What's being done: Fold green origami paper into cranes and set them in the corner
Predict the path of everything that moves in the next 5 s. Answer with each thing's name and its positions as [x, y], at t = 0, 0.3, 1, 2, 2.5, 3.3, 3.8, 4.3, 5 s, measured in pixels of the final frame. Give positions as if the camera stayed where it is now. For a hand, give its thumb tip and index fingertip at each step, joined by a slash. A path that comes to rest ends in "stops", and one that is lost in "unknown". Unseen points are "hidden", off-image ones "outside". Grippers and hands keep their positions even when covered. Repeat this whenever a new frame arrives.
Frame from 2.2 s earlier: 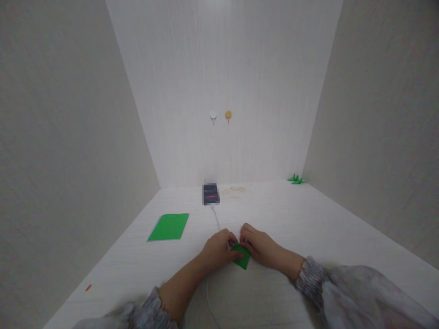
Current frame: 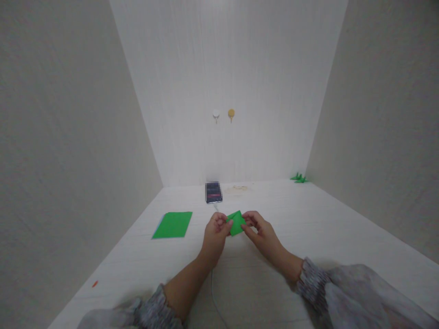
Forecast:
left hand: [233, 220]/[226, 221] [235, 222]/[227, 217] [236, 227]/[231, 220] [237, 229]/[227, 218] [233, 226]/[234, 218] [239, 235]/[237, 211] [239, 231]/[229, 216] [234, 228]/[228, 214] [235, 237]/[233, 229]
right hand: [244, 226]/[243, 218] [244, 225]/[241, 218] [245, 226]/[243, 221] [240, 235]/[236, 231] [241, 233]/[237, 232] [239, 242]/[236, 242] [242, 232]/[242, 233] [243, 232]/[238, 230] [245, 238]/[244, 244]

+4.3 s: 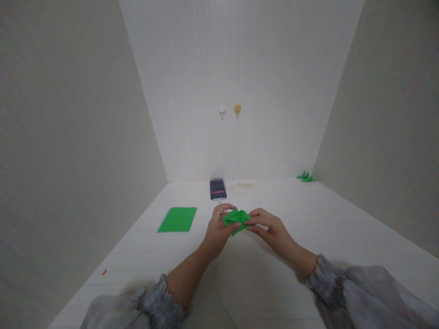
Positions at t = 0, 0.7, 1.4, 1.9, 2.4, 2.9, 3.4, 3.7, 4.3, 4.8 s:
left hand: [240, 223]/[234, 209] [241, 233]/[239, 225] [244, 235]/[242, 226] [244, 241]/[241, 230] [243, 236]/[240, 230] [245, 232]/[240, 229] [241, 226]/[238, 223] [241, 226]/[239, 223] [247, 229]/[239, 224] [251, 236]/[241, 211]
right hand: [250, 228]/[245, 225] [252, 234]/[250, 240] [252, 232]/[250, 236] [256, 229]/[253, 234] [253, 236]/[250, 235] [250, 232]/[253, 236] [250, 231]/[251, 225] [251, 231]/[252, 232] [252, 226]/[257, 229] [254, 226]/[255, 215]

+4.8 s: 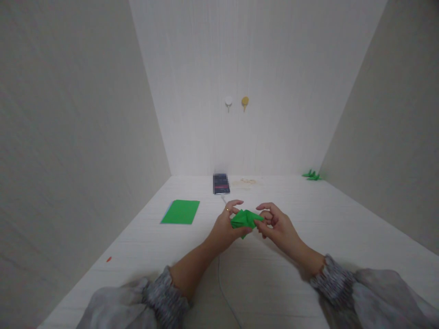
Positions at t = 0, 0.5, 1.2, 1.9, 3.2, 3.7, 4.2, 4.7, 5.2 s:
partly folded green origami paper: [246, 220] [244, 226] [243, 222] [243, 221] [248, 220] [248, 221] [248, 225] [253, 231] [251, 230]
left hand: [252, 231]/[243, 206] [253, 231]/[247, 221] [248, 224]/[244, 216] [248, 224]/[245, 217] [254, 225]/[246, 214] [253, 227]/[246, 215] [254, 231]/[249, 219] [254, 234]/[254, 221] [249, 227]/[251, 216]
right hand: [255, 222]/[257, 210] [253, 223]/[256, 225] [256, 216]/[256, 225] [250, 222]/[253, 226] [253, 221]/[256, 229] [255, 220]/[257, 229] [255, 220]/[255, 220] [255, 225]/[253, 223] [257, 225]/[249, 224]

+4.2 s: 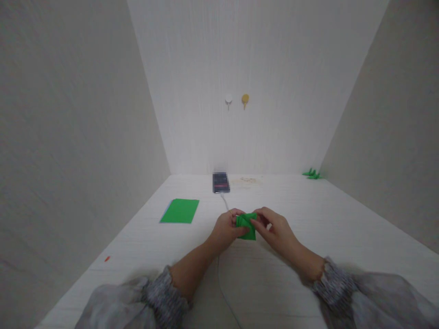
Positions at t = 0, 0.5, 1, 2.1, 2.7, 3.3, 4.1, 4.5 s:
left hand: [252, 231]/[247, 219] [253, 234]/[252, 221] [248, 228]/[250, 216] [247, 220]/[245, 212] [249, 227]/[246, 217] [246, 229]/[245, 220] [248, 225]/[247, 219] [249, 227]/[246, 223]

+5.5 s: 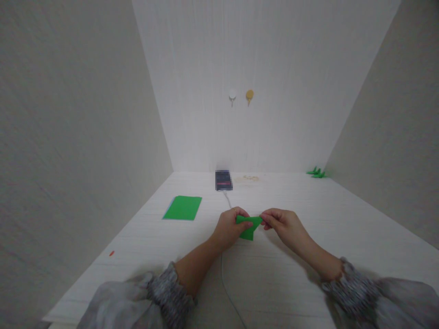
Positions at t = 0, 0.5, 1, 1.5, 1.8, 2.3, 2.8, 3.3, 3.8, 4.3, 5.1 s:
partly folded green origami paper: [249, 227] [246, 225] [248, 228] [245, 225] [254, 230] [249, 229] [243, 225] [252, 223] [258, 222] stops
left hand: [252, 223]/[248, 220] [248, 223]/[244, 219] [251, 225]/[247, 220] [249, 223]/[244, 218] [259, 226]/[251, 218] [256, 227]/[246, 215] [249, 223]/[237, 212] [255, 225]/[244, 210] [259, 233]/[248, 214] [257, 238]/[247, 214] [257, 236]/[249, 214]
right hand: [262, 214]/[260, 223] [266, 208]/[268, 218] [262, 215]/[263, 223] [259, 212]/[260, 216] [253, 219]/[254, 225] [257, 218]/[256, 224] [267, 207]/[266, 216] [255, 222]/[262, 231] [253, 223]/[249, 225] [256, 218]/[253, 220] [257, 219]/[254, 223]

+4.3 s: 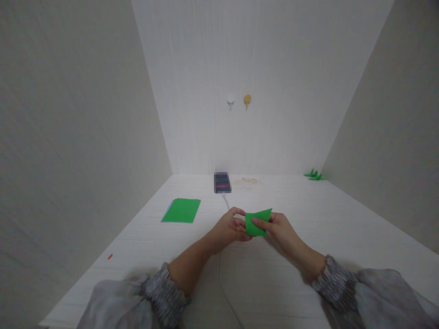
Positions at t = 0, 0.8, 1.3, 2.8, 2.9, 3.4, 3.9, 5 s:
partly folded green origami paper: [257, 223] [258, 223] [255, 229] [248, 225] [248, 224] [249, 226] [248, 229] [252, 236]
left hand: [254, 239]/[245, 216] [254, 236]/[246, 216] [258, 238]/[249, 217] [245, 220]/[243, 217] [243, 219]/[244, 217] [247, 222]/[244, 216] [249, 220]/[238, 211] [257, 238]/[246, 216]
right hand: [253, 219]/[250, 222] [254, 220]/[252, 224] [250, 223]/[250, 231] [253, 220]/[252, 218] [254, 219]/[252, 220] [252, 219]/[253, 216] [250, 221]/[254, 226] [248, 219]/[252, 229]

